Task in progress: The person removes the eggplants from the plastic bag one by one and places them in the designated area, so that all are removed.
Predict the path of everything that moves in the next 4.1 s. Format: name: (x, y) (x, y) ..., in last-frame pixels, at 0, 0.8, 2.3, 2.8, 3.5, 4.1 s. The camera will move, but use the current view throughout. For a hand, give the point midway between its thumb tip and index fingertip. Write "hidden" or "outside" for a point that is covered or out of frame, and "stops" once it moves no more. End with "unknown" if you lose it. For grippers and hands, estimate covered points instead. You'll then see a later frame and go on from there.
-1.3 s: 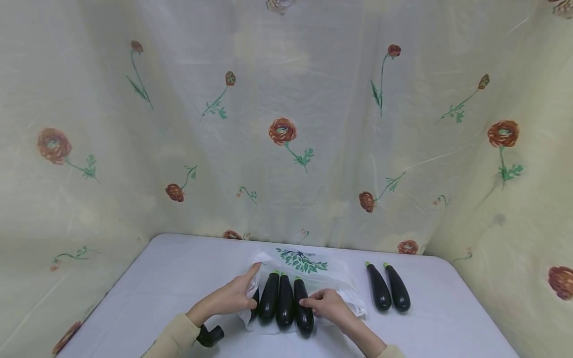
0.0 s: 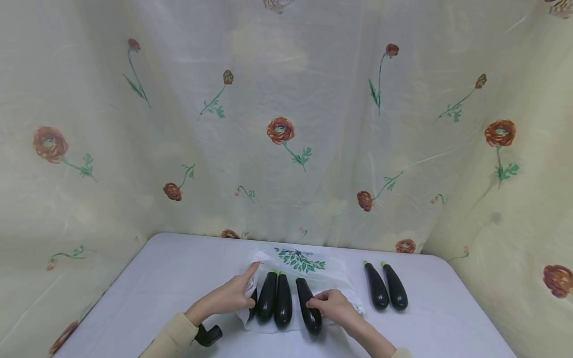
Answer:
dark purple eggplant: (308, 306) (315, 311) (339, 309) (351, 306) (370, 300) (387, 299)
right hand: (315, 295) (322, 298) (346, 297) (357, 293) (374, 287) (390, 285)

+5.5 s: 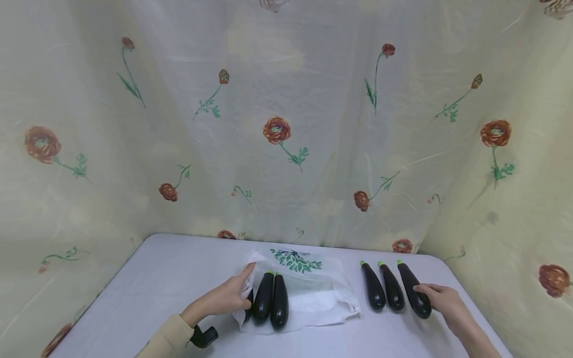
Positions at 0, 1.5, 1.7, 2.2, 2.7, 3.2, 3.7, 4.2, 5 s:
right hand: (414, 278) (412, 284) (413, 284) (418, 283) (421, 284) (424, 284) (424, 274) (412, 268) (369, 263)

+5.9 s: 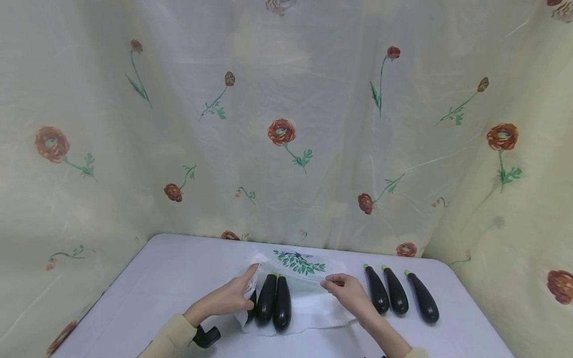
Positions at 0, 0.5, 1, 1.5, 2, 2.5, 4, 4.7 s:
dark purple eggplant: (282, 303) (282, 303) (282, 303) (282, 303) (282, 304) (282, 303) (296, 312) (311, 318)
right hand: (329, 274) (309, 282) (301, 284) (293, 291) (290, 295) (290, 294) (306, 302) (321, 306)

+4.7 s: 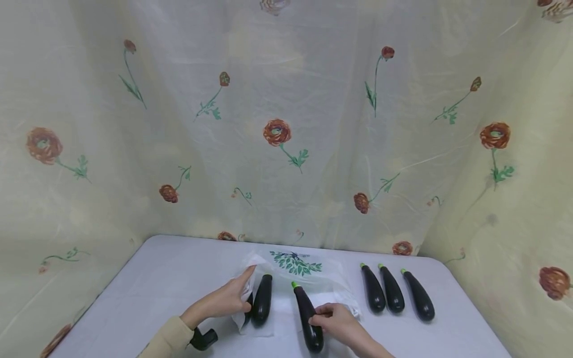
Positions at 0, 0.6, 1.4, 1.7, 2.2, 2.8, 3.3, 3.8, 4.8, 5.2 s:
dark purple eggplant: (308, 318) (321, 314) (344, 307) (358, 300) (382, 286) (411, 278) (424, 278) (432, 280) (442, 291) (441, 296)
right hand: (318, 306) (330, 303) (351, 295) (364, 287) (388, 275) (416, 270) (425, 271) (433, 273) (443, 285) (444, 292)

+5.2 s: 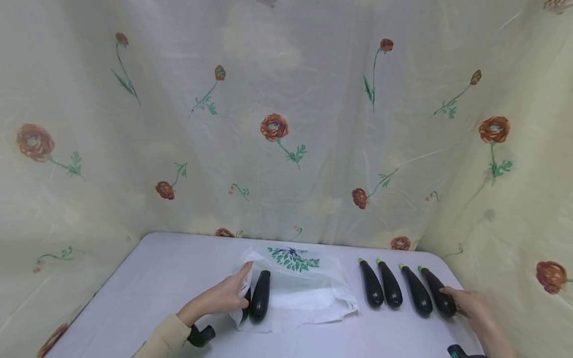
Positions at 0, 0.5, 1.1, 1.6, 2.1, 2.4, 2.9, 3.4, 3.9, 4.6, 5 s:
right hand: (442, 287) (444, 288) (442, 282) (447, 275) (427, 265) (403, 266) (377, 267) (348, 269) (320, 276) (288, 285) (282, 287)

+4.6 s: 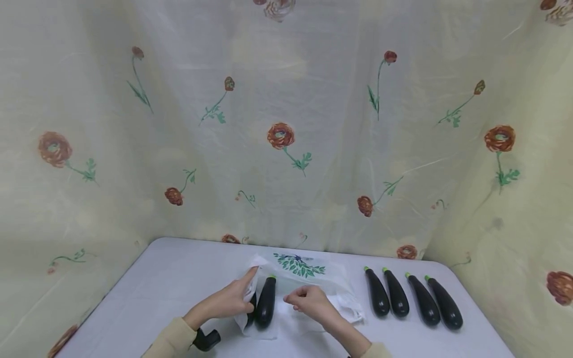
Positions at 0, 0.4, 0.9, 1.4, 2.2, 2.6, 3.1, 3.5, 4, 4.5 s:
dark purple eggplant: (266, 302) (266, 302) (266, 302) (265, 302) (267, 303) (268, 305) (275, 308) (280, 313) (286, 318) (294, 323)
right hand: (293, 291) (287, 293) (279, 292) (274, 293) (277, 291) (277, 293) (284, 296) (290, 300) (296, 306) (304, 312)

